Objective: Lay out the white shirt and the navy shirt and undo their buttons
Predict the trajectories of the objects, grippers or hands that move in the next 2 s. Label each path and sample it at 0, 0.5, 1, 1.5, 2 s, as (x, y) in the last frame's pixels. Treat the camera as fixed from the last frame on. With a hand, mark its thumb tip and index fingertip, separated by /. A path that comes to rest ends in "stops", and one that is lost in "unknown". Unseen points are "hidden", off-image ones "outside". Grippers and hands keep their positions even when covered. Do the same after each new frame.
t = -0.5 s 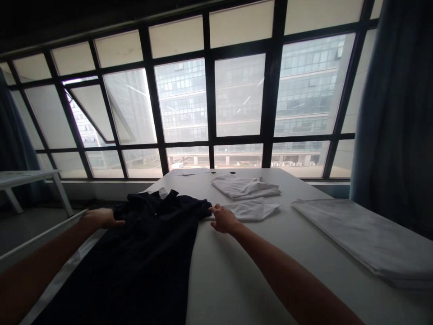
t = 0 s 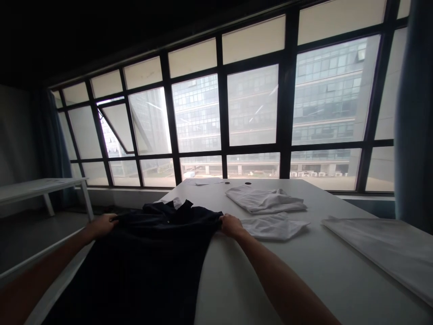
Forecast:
navy shirt: (145, 257) (139, 247) (143, 241) (150, 240) (135, 258)
white shirt: (257, 227) (257, 227) (250, 216) (251, 216) (260, 222)
left hand: (120, 222)/(122, 225) (133, 212)/(129, 215) (187, 230)/(182, 222) (191, 225)/(185, 219) (210, 259)/(203, 250)
right hand: (220, 225)/(219, 224) (212, 228)/(206, 223) (233, 221)/(231, 222) (284, 240)/(278, 233) outside/(426, 278)

